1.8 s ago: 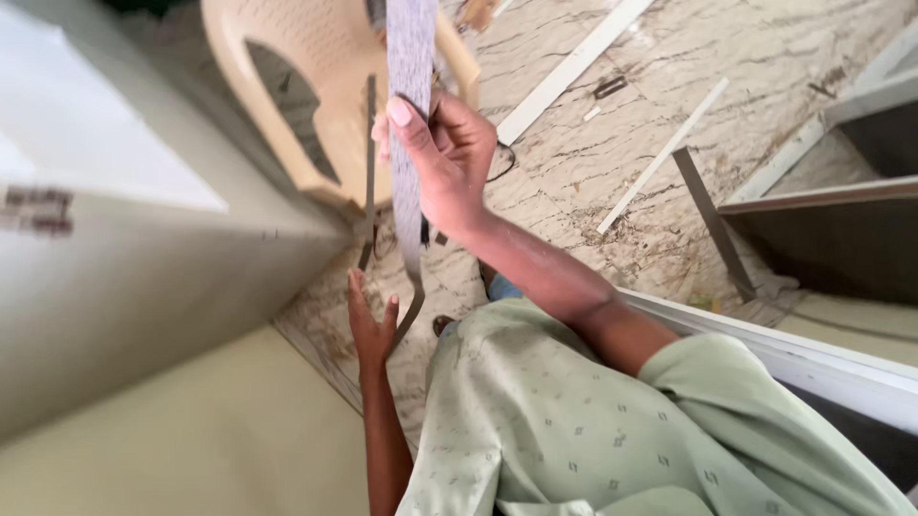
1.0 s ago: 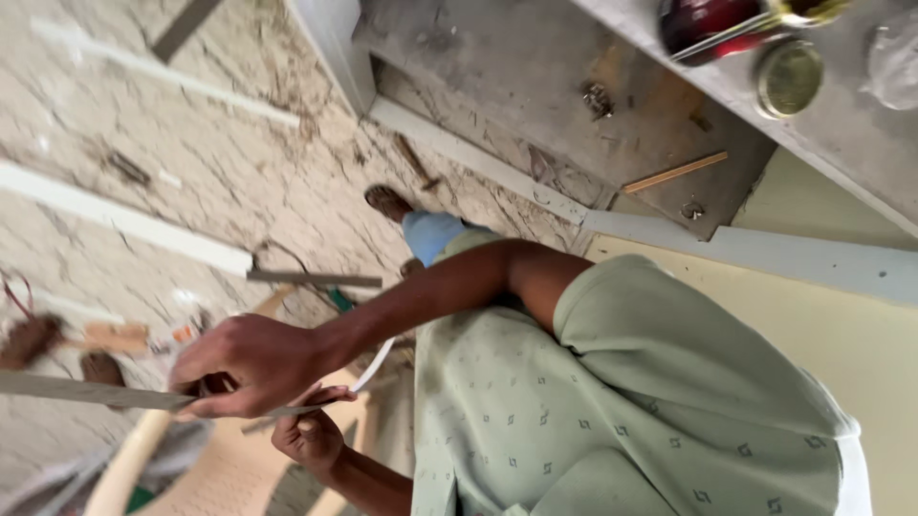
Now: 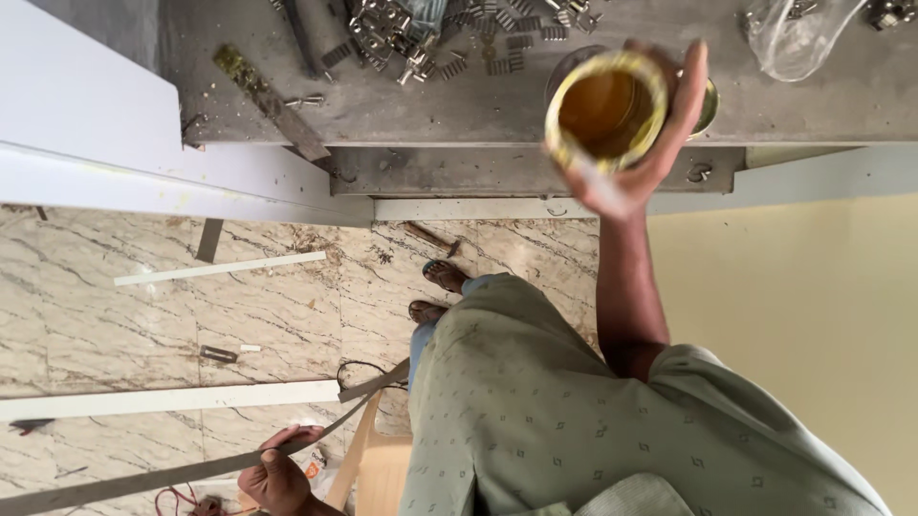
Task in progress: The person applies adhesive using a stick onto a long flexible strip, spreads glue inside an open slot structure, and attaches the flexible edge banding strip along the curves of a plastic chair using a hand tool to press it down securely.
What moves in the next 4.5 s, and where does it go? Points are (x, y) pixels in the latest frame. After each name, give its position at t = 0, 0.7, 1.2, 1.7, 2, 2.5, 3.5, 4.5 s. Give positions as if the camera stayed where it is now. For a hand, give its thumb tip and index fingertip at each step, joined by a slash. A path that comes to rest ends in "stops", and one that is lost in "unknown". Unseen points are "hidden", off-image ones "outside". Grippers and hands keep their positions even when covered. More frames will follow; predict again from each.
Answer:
long grey edge banding strip: (244, 460) (245, 450) (257, 450) (276, 368) (240, 410) (260, 377) (293, 358) (382, 299)
red adhesive can: (604, 107) (496, 178) (403, 267) (327, 396) (303, 410) (312, 373) (329, 378) (413, 335)
short flat glue spreader stick: (591, 175) (591, 175) (591, 175) (591, 175) (591, 175) (374, 363) (396, 323) (487, 291)
left hand: (271, 455)/(292, 429) (288, 428)/(309, 405) (297, 415)/(305, 387) (282, 380)/(318, 343) (251, 428)/(295, 368) (265, 390)/(302, 340) (309, 364)/(334, 338) (400, 311)/(418, 277)
right hand: (553, 145)/(699, 67) (459, 245)/(557, 149) (393, 322)/(423, 225) (330, 453)/(274, 394) (330, 472)/(251, 426) (350, 415)/(337, 422) (388, 362)/(377, 359) (477, 298)/(474, 301)

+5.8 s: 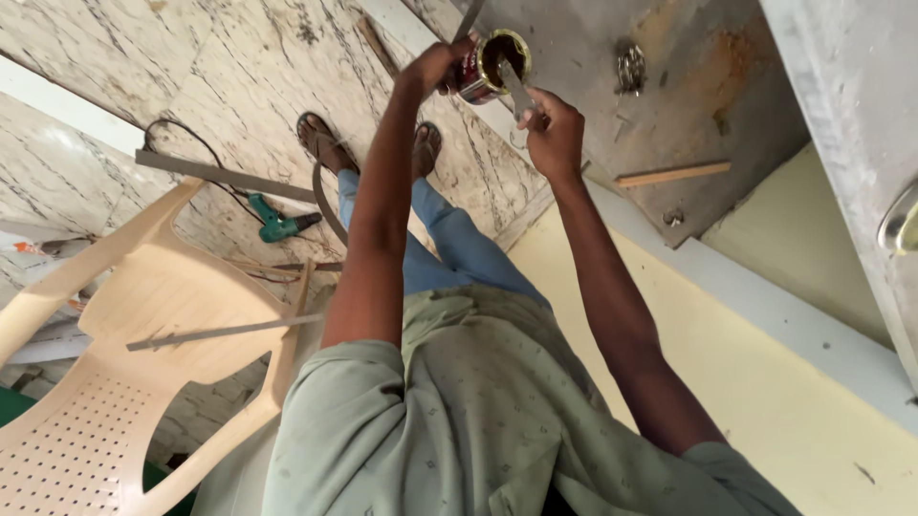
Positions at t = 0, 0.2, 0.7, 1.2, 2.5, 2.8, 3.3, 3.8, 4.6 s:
long grey edge banding strip: (466, 26) (452, 18) (432, 26) (408, 1) (454, 22) (443, 26) (433, 19) (427, 29) (186, 128)
red adhesive can: (491, 67) (484, 53) (477, 36) outside outside outside outside outside (475, 1)
short flat glue spreader stick: (516, 89) (510, 67) (494, 71) (483, 16) (512, 7) (507, 8) (509, 0) (504, 7) (488, 12)
left hand: (472, 36)/(470, 67) (461, 33)/(458, 72) (438, 36)/(455, 61) outside (470, 24)/outside (454, 33)/(453, 7) (433, 34)/outside (425, 49)/(433, 3) (226, 144)/(225, 112)
right hand: (531, 109)/(530, 86) (531, 95)/(529, 76) (518, 87)/(511, 71) (505, 30)/(501, 12) (526, 23)/(522, 18) (531, 27)/(531, 26) (532, 9)/outside (510, 21)/outside (483, 20)/outside

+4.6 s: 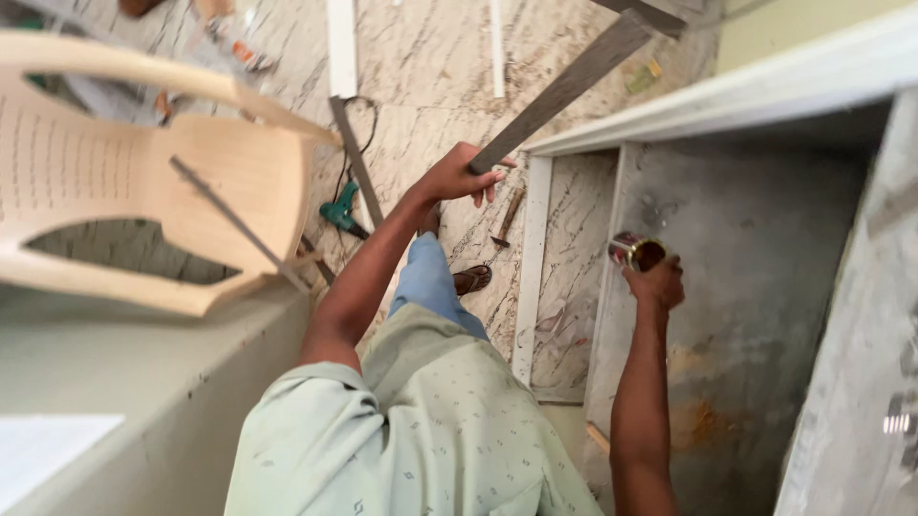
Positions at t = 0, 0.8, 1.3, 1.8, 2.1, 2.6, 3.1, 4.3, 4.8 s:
long grey edge banding strip: (495, 151) (379, 108) (73, 277) (102, 252) (155, 255) (124, 184) (131, 141) outside outside
short flat glue spreader stick: (634, 264) (639, 276) (642, 285) (642, 285) (642, 285) (642, 285) (642, 285) (642, 285) (626, 276)
beige plastic chair: (158, 179) (158, 179) (158, 179) (158, 179) (135, 176) outside outside outside outside
left hand: (500, 174)/(516, 165) (393, 129)/(407, 115) (128, 237)/(115, 215) (89, 292)/(75, 268) (143, 287)/(129, 271) (114, 212)/(109, 191) (96, 162)/(105, 143) outside outside/(372, 5)
right hand: (619, 264)/(680, 257) (611, 260)/(697, 239) (481, 184)/(506, 145) (209, 96)/(201, 30) (208, 104)/(203, 102) outside outside (492, 145)/(490, 144) (636, 286)/(649, 305)

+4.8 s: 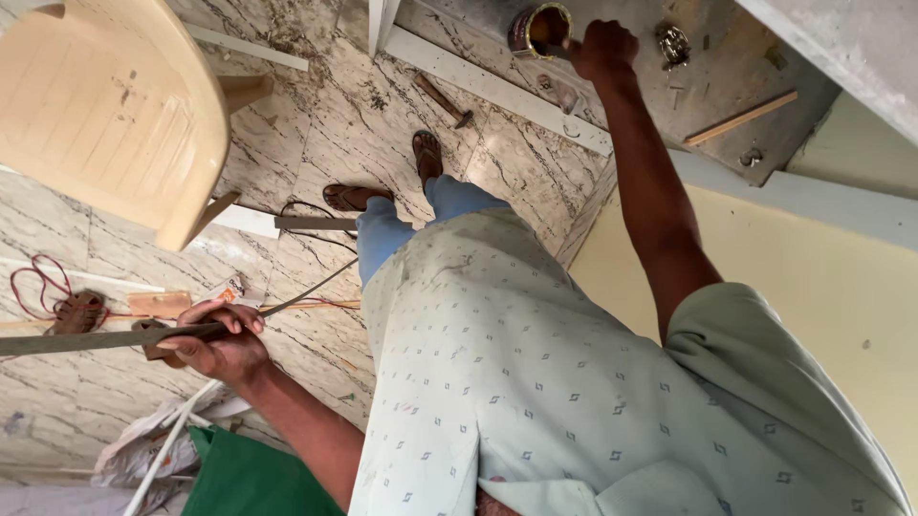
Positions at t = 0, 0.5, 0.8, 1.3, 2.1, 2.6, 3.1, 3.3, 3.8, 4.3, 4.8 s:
long grey edge banding strip: (194, 333) (234, 328) (245, 336) (333, 278) (527, 23) (540, 24) (539, 20) (543, 24) (545, 35) stops
red adhesive can: (541, 32) (541, 32) (541, 32) (541, 32) (564, 39) (566, 44) (563, 37) (563, 41) stops
short flat glue spreader stick: (555, 50) (561, 20) (572, 36) (568, 48) (576, 51) (576, 59) (579, 51) (580, 52) (597, 57) hidden hidden
left hand: (168, 356)/(221, 309) (243, 347)/(281, 305) (253, 352)/(291, 310) (387, 269)/(394, 254) (545, 37)/(536, 31) (557, 22)/(552, 20) (553, 16)/(551, 10) (553, 20)/(553, 18) (548, 34)/(557, 9) (555, 31)/(558, 20) (552, 32)/(558, 20)
right hand: (572, 45)/(601, 37) (571, 31)/(582, 16) (586, 43)/(588, 41) (588, 64)/(585, 53) (588, 73)/(585, 66) (582, 66)/(585, 74) (587, 58)/(581, 71) (590, 60)/(584, 71) (608, 77)/(605, 77) (573, 55)/(582, 48) (564, 52)/(564, 49)

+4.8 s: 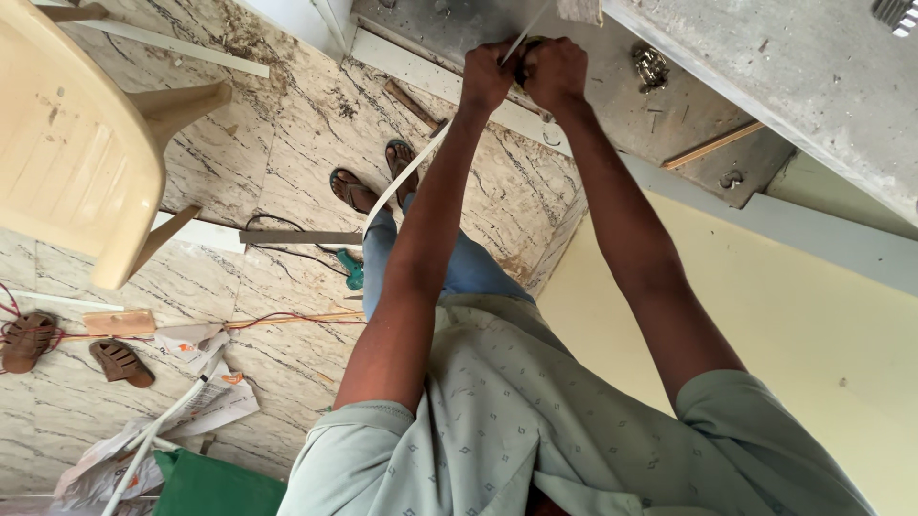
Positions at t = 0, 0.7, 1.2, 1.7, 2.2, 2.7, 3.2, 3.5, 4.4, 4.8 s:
long grey edge banding strip: (508, 54) (499, 55) (491, 57) (488, 52) (491, 49) stops
short flat glue spreader stick: hidden (552, 90) (540, 90) (542, 95) (550, 81) (561, 83) (549, 86) (565, 86) (589, 87) (601, 108)
right hand: (530, 72)/(530, 69) (565, 103)/(565, 94) (546, 108)/(553, 93) (543, 110)/(551, 90) (545, 105)/(554, 77) (551, 108)/(548, 109) (555, 107)/(547, 93) (566, 105)/(548, 91) (594, 102)/(569, 102) (612, 114)/(563, 114)

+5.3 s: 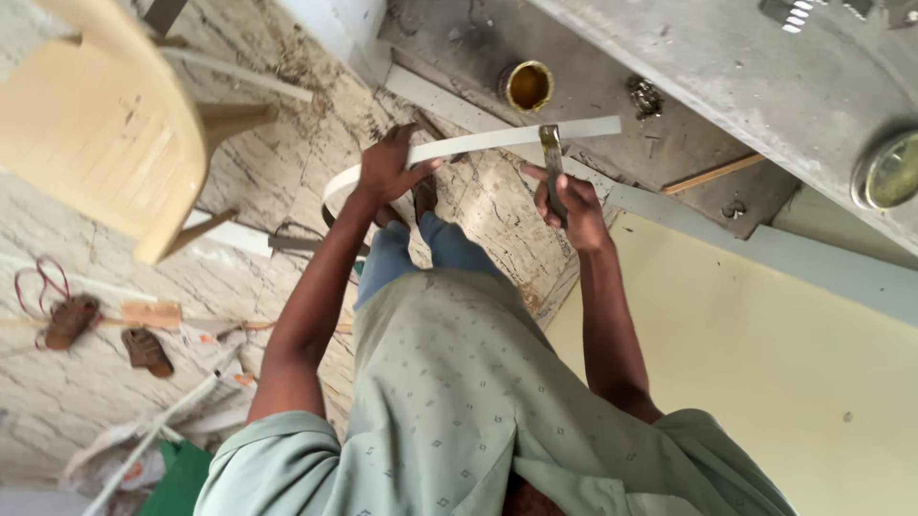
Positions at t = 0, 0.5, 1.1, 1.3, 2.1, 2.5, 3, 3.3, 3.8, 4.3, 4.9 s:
long grey edge banding strip: (423, 151) (197, 279) outside outside outside outside outside outside outside outside outside
short flat glue spreader stick: (554, 166) (405, 239) outside outside outside outside outside outside outside outside outside
left hand: (439, 163)/(416, 122) (206, 303)/(222, 239) (2, 360)/(32, 327) outside outside outside outside outside outside outside outside
right hand: (564, 174)/(530, 172) (414, 247)/(381, 242) outside outside outside outside outside outside outside outside outside

